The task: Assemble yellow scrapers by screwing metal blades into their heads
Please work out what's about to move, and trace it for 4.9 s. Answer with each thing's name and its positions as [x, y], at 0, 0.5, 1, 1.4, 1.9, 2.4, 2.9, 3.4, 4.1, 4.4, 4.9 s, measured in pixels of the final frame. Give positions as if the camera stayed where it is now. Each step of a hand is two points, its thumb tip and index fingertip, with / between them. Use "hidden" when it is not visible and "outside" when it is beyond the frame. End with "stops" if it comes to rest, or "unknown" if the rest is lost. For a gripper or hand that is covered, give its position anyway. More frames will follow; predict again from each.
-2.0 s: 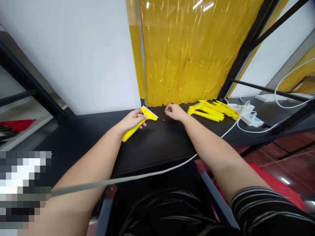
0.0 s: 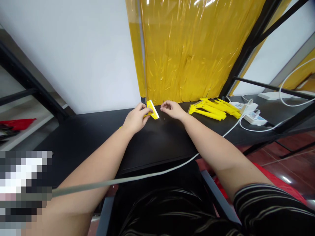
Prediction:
yellow scraper: [149, 113] [147, 112] [143, 122] [145, 125] [147, 127] [147, 129] [146, 129] stops
small screwdriver: hidden hidden hidden hidden hidden hidden hidden hidden [175, 113] [177, 114] [183, 97]
left hand: [149, 116]/[152, 113] [150, 115]/[151, 112] [151, 112]/[147, 110] [153, 117]/[150, 115] [156, 118]/[152, 116] [158, 122]/[154, 119] [155, 122]/[154, 121] [157, 122]/[155, 121] [153, 121]/[152, 120] [151, 120]/[150, 118] [154, 121]/[152, 120]
right hand: [160, 111]/[161, 110] [166, 119]/[164, 120] [166, 117]/[164, 115] [155, 113]/[155, 111] [153, 116]/[154, 114] [155, 119]/[158, 114] [154, 118]/[155, 116] [154, 119]/[156, 116] [175, 114]/[174, 112] [180, 118]/[181, 116] [176, 99]/[179, 99]

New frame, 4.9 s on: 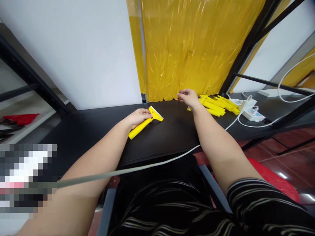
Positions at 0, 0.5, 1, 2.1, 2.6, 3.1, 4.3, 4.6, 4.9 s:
yellow scraper: [146, 123] [145, 122] [142, 120] [142, 120] [142, 120] [141, 120] [140, 121] stops
small screwdriver: [183, 94] [175, 96] [167, 106] [160, 104] [161, 103] [159, 106] [159, 105] [157, 106] [153, 106]
left hand: [154, 117]/[153, 116] [152, 116]/[152, 115] [148, 112]/[146, 109] [146, 110]/[145, 109] [148, 110]/[145, 108] [147, 108]/[143, 107] [148, 108]/[144, 107] [148, 109]/[143, 108] [146, 110]/[141, 109]
right hand: [177, 95]/[179, 95] [173, 90]/[178, 87] [165, 99]/[171, 102] [161, 107]/[165, 103] [161, 106]/[164, 104] [158, 104]/[161, 110] [159, 105]/[159, 106] [155, 105]/[155, 107] [152, 106]/[153, 107]

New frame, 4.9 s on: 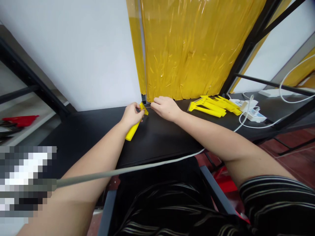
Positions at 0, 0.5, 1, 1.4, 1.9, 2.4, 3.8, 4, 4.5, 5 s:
yellow scraper: [137, 122] [139, 122] [146, 114] [148, 120] [147, 120] [141, 118] [151, 116] [142, 109] [137, 114] [141, 115]
small screwdriver: [153, 106] [157, 110] [159, 107] [161, 103] [160, 109] [162, 108] [161, 109] [159, 109] [151, 118] [158, 108]
left hand: [145, 111]/[140, 109] [147, 111]/[143, 111] [151, 112]/[150, 111] [153, 111]/[152, 110] [157, 110]/[154, 111] [151, 110]/[149, 110] [153, 118]/[152, 114] [145, 111]/[143, 107] [143, 113]/[135, 103] [149, 119]/[141, 106]
right hand: [152, 106]/[153, 107] [158, 112]/[157, 113] [151, 110]/[154, 111] [153, 109]/[155, 108] [157, 111]/[158, 111] [166, 115]/[165, 115] [154, 119]/[155, 117] [158, 118]/[156, 117] [153, 120]/[152, 122] [156, 112]/[156, 113]

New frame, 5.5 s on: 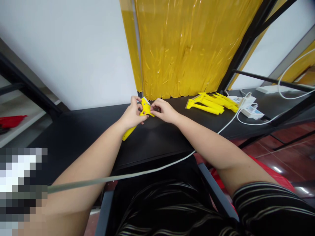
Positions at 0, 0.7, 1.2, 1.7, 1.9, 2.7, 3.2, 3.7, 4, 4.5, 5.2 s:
yellow scraper: [139, 116] [145, 113] [145, 110] [145, 109] [139, 110] [146, 124] [146, 122] [143, 120] [141, 119] stops
small screwdriver: [152, 106] [158, 104] [166, 102] [161, 110] [163, 105] [161, 104] [161, 102] [167, 99] [163, 97] [159, 100] [159, 102]
left hand: [150, 117]/[141, 103] [151, 116]/[149, 107] [149, 112]/[151, 108] [148, 111]/[150, 110] [147, 104]/[144, 102] [157, 112]/[152, 111] [155, 113]/[155, 113] [151, 111]/[150, 111] [149, 108]/[145, 108] [145, 105]/[140, 104] [145, 104]/[140, 104]
right hand: [151, 112]/[152, 111] [152, 112]/[158, 107] [160, 106]/[161, 108] [164, 116]/[162, 117] [161, 112]/[160, 112] [153, 111]/[156, 109] [156, 111]/[157, 107] [162, 102]/[167, 99] [163, 99]/[166, 97] [160, 104]/[161, 102] [160, 105]/[161, 103]

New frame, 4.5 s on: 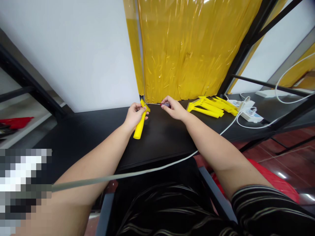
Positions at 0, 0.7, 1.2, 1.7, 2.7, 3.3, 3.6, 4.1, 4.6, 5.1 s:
small screwdriver: [161, 104] [160, 105] [160, 105] [160, 105] [160, 106] [160, 107] [160, 108] stops
right hand: [162, 107]/[163, 105] [161, 108]/[163, 106] [161, 106]/[163, 106] [161, 108]/[162, 106] [161, 109]/[162, 107] [160, 107]/[162, 109] [158, 108]/[161, 110] [160, 106]/[163, 113] [159, 107]/[162, 113] [157, 108]/[161, 114]

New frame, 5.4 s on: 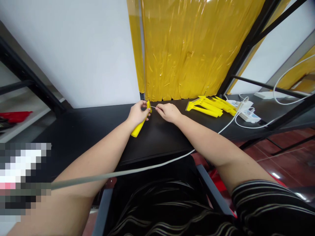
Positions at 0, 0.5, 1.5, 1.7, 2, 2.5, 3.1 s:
yellow scraper: [141, 121] [142, 116] [146, 114] [151, 112] [154, 108] [163, 108] [183, 115]
small screwdriver: [157, 108] [158, 111] [160, 119] stops
left hand: [150, 110]/[149, 106] [150, 111]/[151, 108] [139, 101]/[136, 99] [141, 100]/[137, 99] [140, 101]/[136, 103] [136, 104]/[133, 105] [139, 135]/[141, 133]
right hand: [156, 109]/[156, 112] [157, 110]/[158, 114] [156, 111]/[157, 112] [154, 107]/[155, 106] [156, 113]/[155, 109] [168, 114]/[167, 109] [187, 119]/[185, 116]

